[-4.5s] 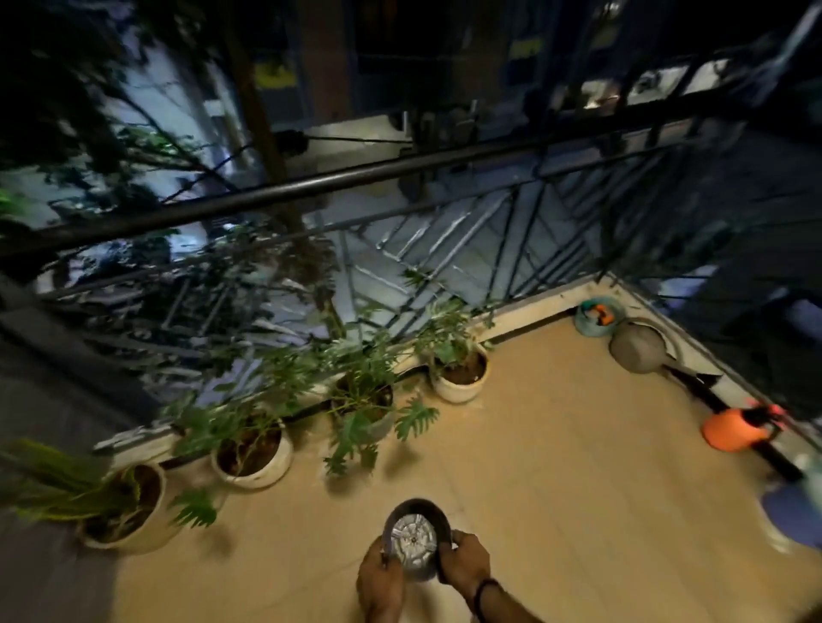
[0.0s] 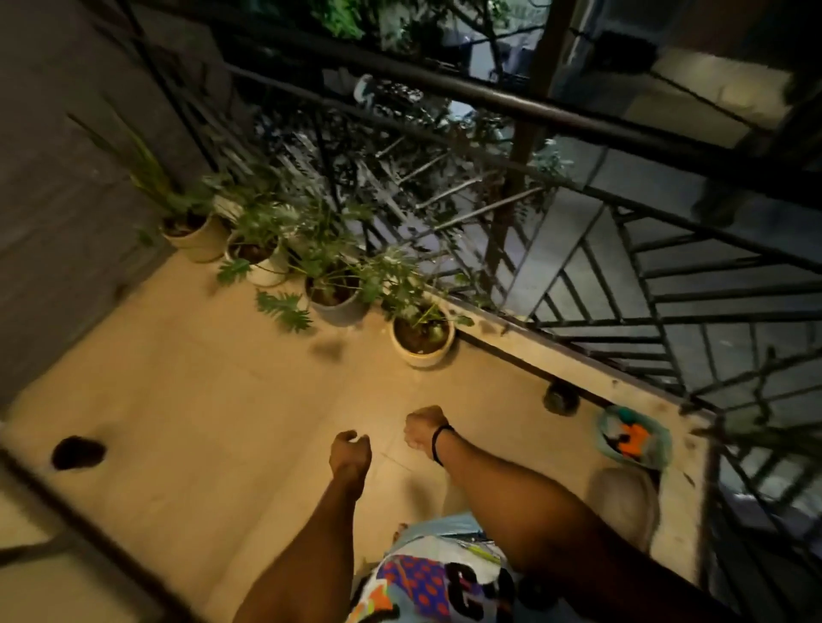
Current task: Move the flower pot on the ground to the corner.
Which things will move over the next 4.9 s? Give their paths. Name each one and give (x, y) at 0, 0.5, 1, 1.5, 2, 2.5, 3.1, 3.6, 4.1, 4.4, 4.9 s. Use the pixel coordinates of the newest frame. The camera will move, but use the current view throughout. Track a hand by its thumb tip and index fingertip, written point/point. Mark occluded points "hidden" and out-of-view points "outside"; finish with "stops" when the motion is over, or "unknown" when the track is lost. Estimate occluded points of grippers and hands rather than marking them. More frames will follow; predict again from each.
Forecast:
small black plastic flower pot: (77, 452) (77, 452) (77, 452) (77, 452) (77, 452) (73, 458) (14, 398) (42, 366) (165, 405) (233, 424) (337, 413)
right hand: (411, 424)/(413, 421) (244, 382)/(245, 382) (103, 357)/(98, 356) outside outside (58, 437)/(74, 431) outside/(15, 378) (30, 363)/(46, 367) (146, 424)/(150, 427) (216, 446)/(211, 451) (324, 432)/(321, 429)

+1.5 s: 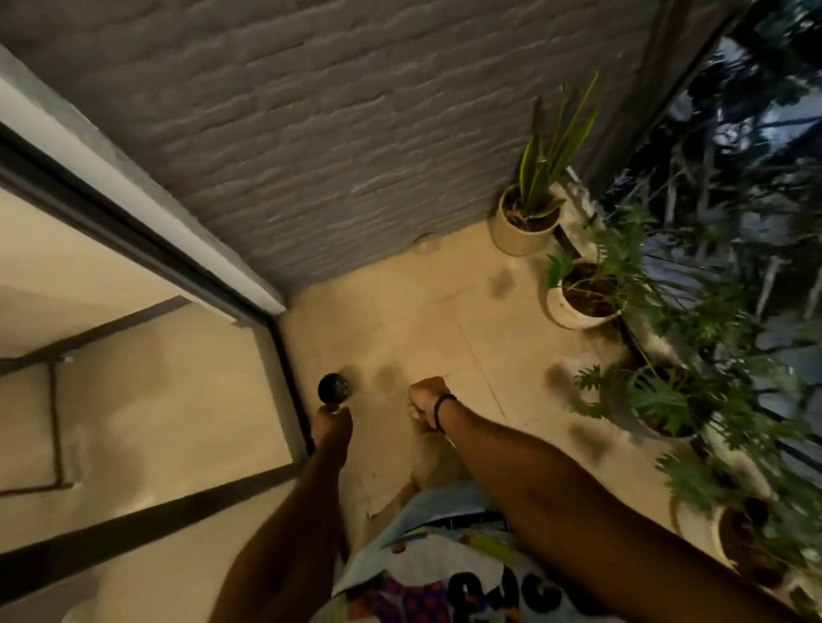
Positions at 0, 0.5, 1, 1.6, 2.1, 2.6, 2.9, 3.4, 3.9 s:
small black plastic flower pot: (334, 389) (334, 389) (334, 392) (356, 359) (449, 417) (592, 611) outside outside outside
left hand: (346, 411)/(341, 414) (312, 393)/(315, 396) (329, 385)/(311, 387) (340, 362)/(339, 353) (425, 418)/(427, 402) (582, 610)/(590, 592) outside outside outside
right hand: (411, 397)/(407, 403) (353, 366)/(352, 376) (340, 378)/(348, 374) (368, 347)/(372, 350) (467, 438)/(466, 438) outside outside outside outside

